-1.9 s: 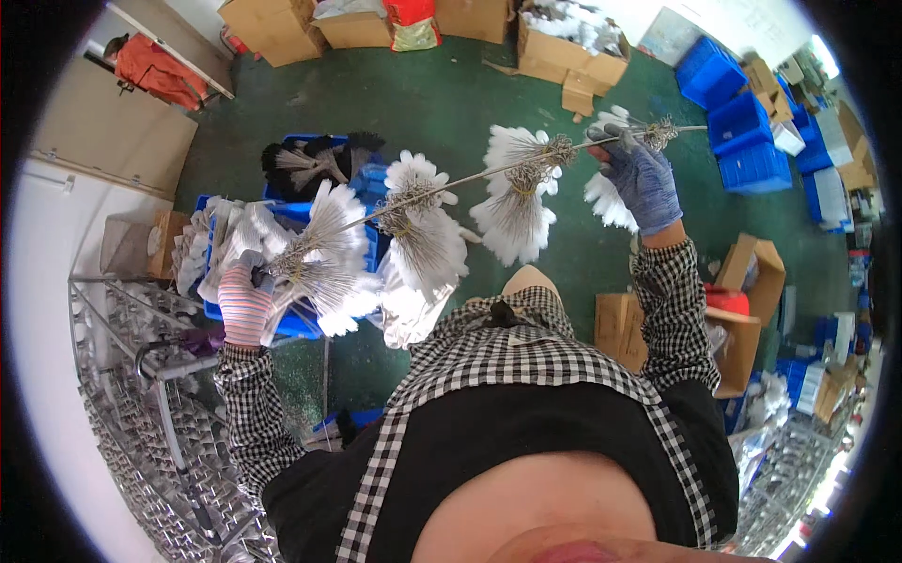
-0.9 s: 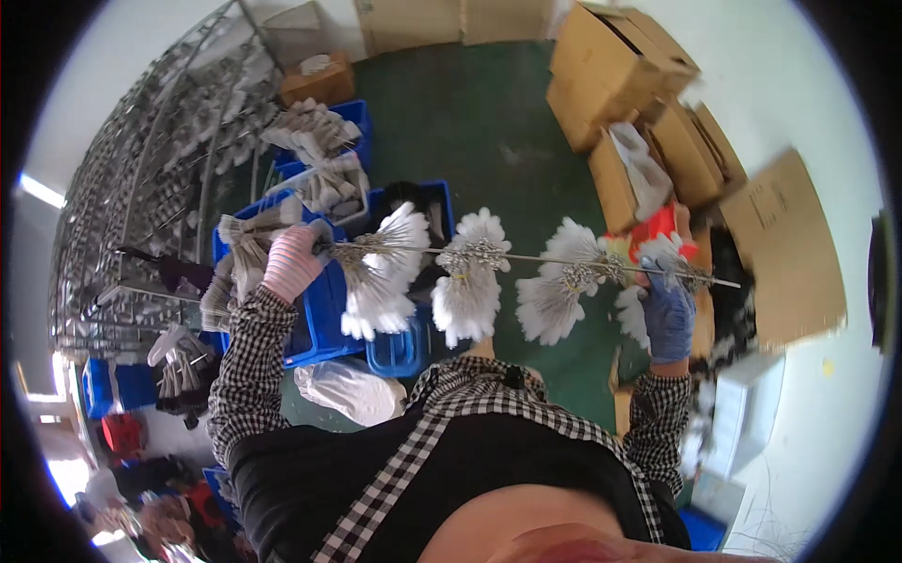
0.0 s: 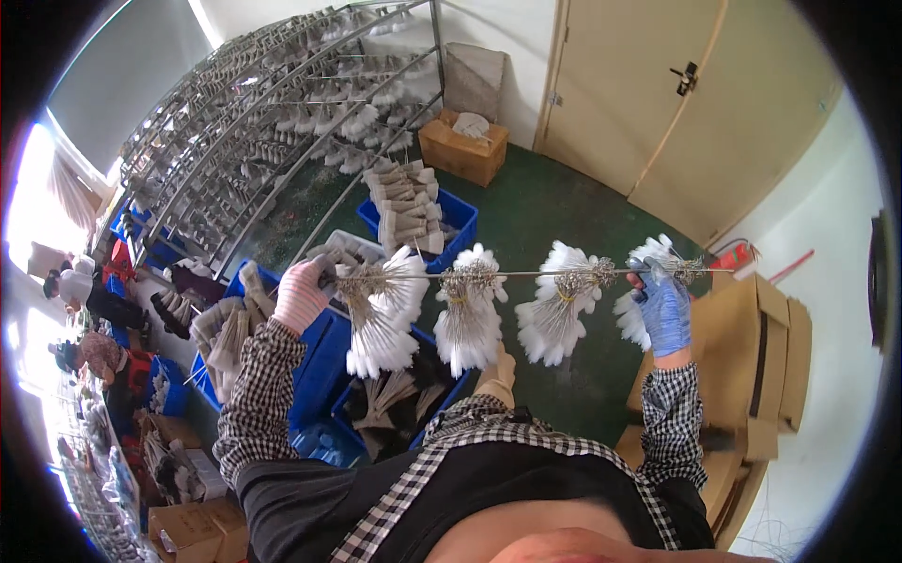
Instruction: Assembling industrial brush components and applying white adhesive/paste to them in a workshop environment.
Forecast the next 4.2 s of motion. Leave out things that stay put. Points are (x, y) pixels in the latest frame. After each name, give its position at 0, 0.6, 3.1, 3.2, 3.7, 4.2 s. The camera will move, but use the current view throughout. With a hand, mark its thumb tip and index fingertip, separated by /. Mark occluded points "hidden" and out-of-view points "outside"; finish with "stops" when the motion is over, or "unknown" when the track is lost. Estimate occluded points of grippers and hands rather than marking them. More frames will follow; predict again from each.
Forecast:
metal rod strung with white brush bundles: (510, 277) (491, 127) (281, 75) (285, 70) (296, 70) (310, 44)
left hand: (337, 281)/(332, 271) (332, 189)/(330, 180) (285, 105)/(283, 111) (295, 94)/(295, 102) (319, 71)/(323, 77) (337, 62)/(342, 68)
right hand: (659, 266)/(647, 257) (596, 96)/(585, 97) (272, 52)/(269, 57) (272, 52)/(271, 56) (270, 58)/(270, 63) (297, 14)/(299, 20)

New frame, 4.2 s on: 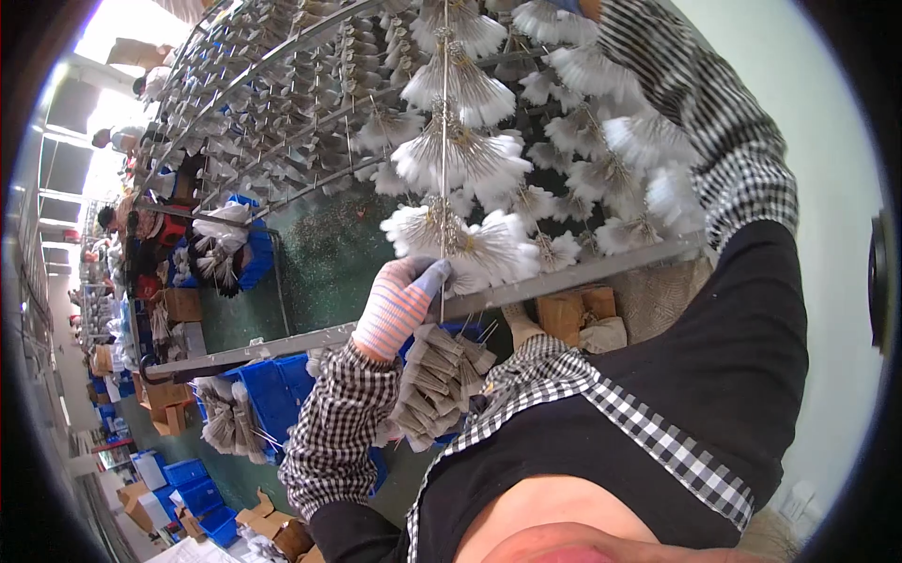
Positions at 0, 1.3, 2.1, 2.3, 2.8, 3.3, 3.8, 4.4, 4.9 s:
metal rod strung with white brush bundles: (445, 120) (489, 114) (492, 97) (495, 99) (491, 109) (507, 94) (504, 102) (511, 94) (511, 94)
left hand: (447, 265)/(453, 276) (531, 266)/(520, 258) (530, 275)/(520, 264) (536, 278)/(525, 267) (545, 266)/(532, 257) (576, 250)/(566, 243) (577, 250)/(564, 246) (572, 284)/(562, 247) (491, 482)/(483, 477)
right hand: outside (467, 60)/(466, 70) (472, 48)/(468, 60) (475, 57)/(472, 66) (473, 62)/(479, 79) (639, 64)/(626, 61) (705, 145)/(691, 136) (658, 247)/(651, 222) (600, 277)/(591, 267)

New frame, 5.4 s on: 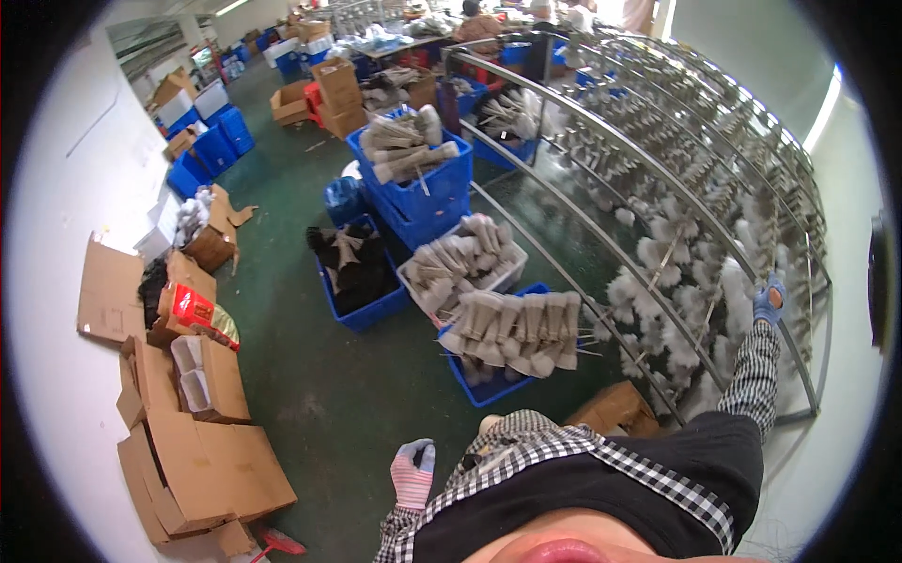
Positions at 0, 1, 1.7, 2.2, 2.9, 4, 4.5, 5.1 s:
left hand: (434, 447)/(430, 442) (229, 282)/(226, 277) (222, 168)/(231, 167) (238, 121)/(246, 123) (277, 93)/(299, 91) (318, 94)/(320, 96) stops
right hand: (766, 280)/(770, 272) (234, 279)/(234, 289) (232, 174)/(228, 175) (244, 130)/(244, 129) (329, 76)/(320, 77) (328, 85)/(327, 87) (324, 80)/(329, 82) (330, 82)/(333, 83)

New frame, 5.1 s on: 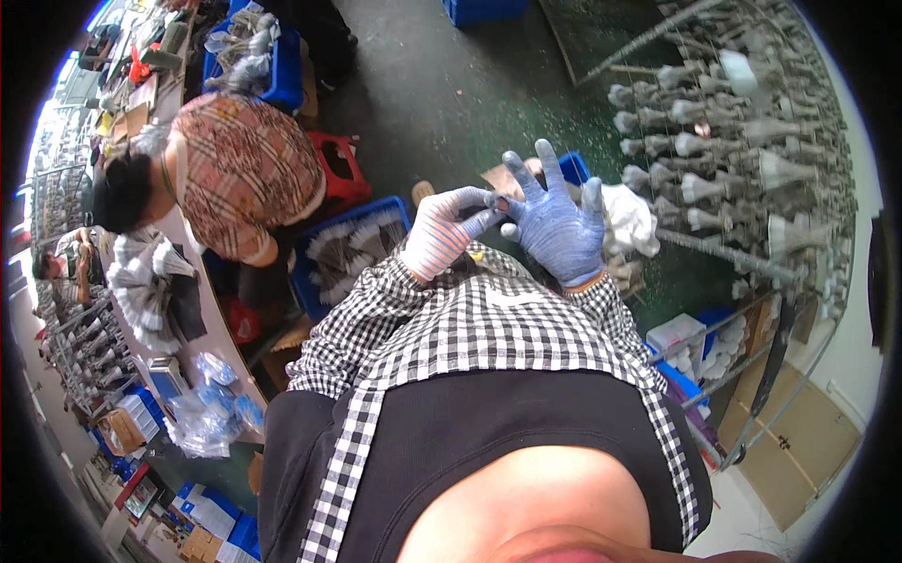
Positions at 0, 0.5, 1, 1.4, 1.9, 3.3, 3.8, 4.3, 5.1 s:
bunch of white-tipped wire brushes: hidden hidden (594, 100) (594, 100) (594, 100) (594, 100) (594, 100) (602, 95) (584, 72)
left hand: (498, 215)/(502, 204) (501, 208)/(505, 173) (302, 198)/(368, 153) (373, 182)/(399, 160) (357, 195)/(371, 174) outside outside (671, 79)/(678, 84) (649, 78)/(664, 76)
right hand: (603, 177)/(542, 142) (639, 182)/(576, 122) (561, 122)/(482, 101) (556, 129)/(499, 118) (537, 135)/(532, 167) outside (616, 117)/(617, 125) (624, 110)/(609, 131) (642, 88)/(627, 120)

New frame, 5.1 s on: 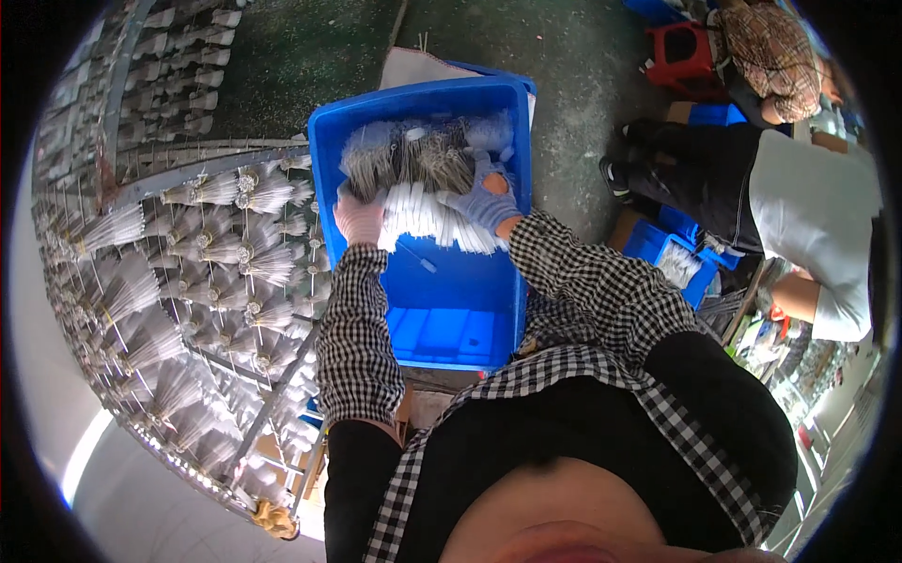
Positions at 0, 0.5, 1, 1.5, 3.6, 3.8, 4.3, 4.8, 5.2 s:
bunch of white-tipped wire brushes: (423, 190) (397, 160) (350, 193) (410, 215) (428, 251) (431, 290) (461, 387) (444, 402) (416, 439)
left hand: (388, 189)/(350, 185) (403, 157)/(391, 140) (371, 178)/(359, 168) (398, 206)/(375, 168) (438, 253)/(409, 193) (439, 306)/(408, 245) (436, 445)/(382, 415) (423, 459)/(375, 429) (398, 488)/(357, 472)
right hand: (444, 191)/(477, 147) (466, 147)/(492, 142) (437, 152)/(472, 130) (433, 206)/(464, 155) (456, 262)/(466, 199) (466, 319)/(456, 252) (464, 447)/(428, 414) (450, 445)/(410, 419) (428, 466)/(380, 452)

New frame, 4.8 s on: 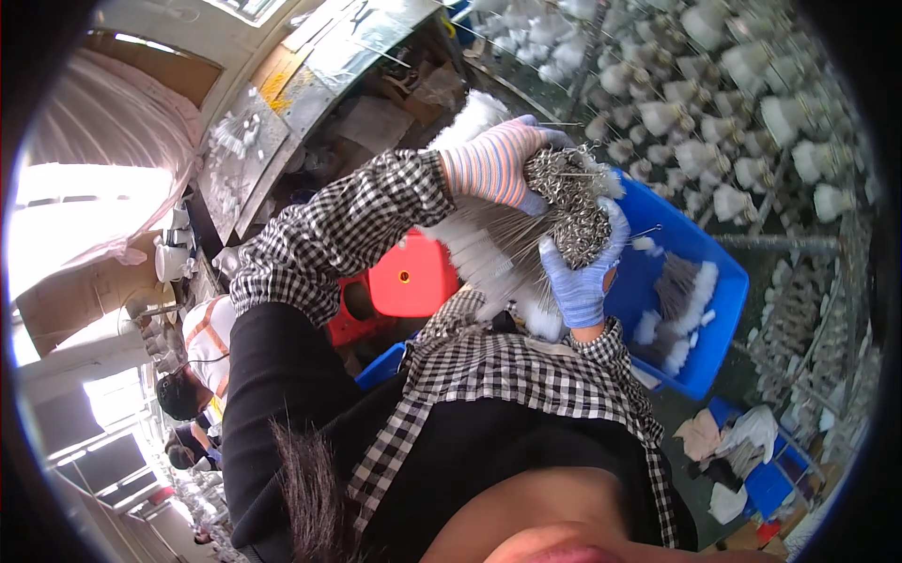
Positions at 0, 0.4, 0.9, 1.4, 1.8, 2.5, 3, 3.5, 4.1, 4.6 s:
bunch of white-tipped wire brushes: (536, 218) (468, 186) (323, 135) (282, 85) (291, 69) (294, 88) (301, 79) (292, 63) stops
left hand: (543, 214)/(572, 155) (472, 180)/(489, 120) (313, 123)/(305, 101) (273, 70)/(274, 58) (283, 62)/(281, 49) (291, 87)/(288, 65) (290, 70)/(288, 54) (277, 27)/(280, 21) (347, 89)/(356, 77) (534, 12)/(533, 10)
right hand: (547, 242)/(604, 202) (495, 215)/(538, 157) (337, 137)/(340, 91) (286, 80)/(302, 56) (297, 69)/(322, 58) (306, 80)/(338, 63) (324, 65)/(348, 61) (360, 62)/(369, 65) (436, 126)/(441, 128) (595, 45)/(593, 48)

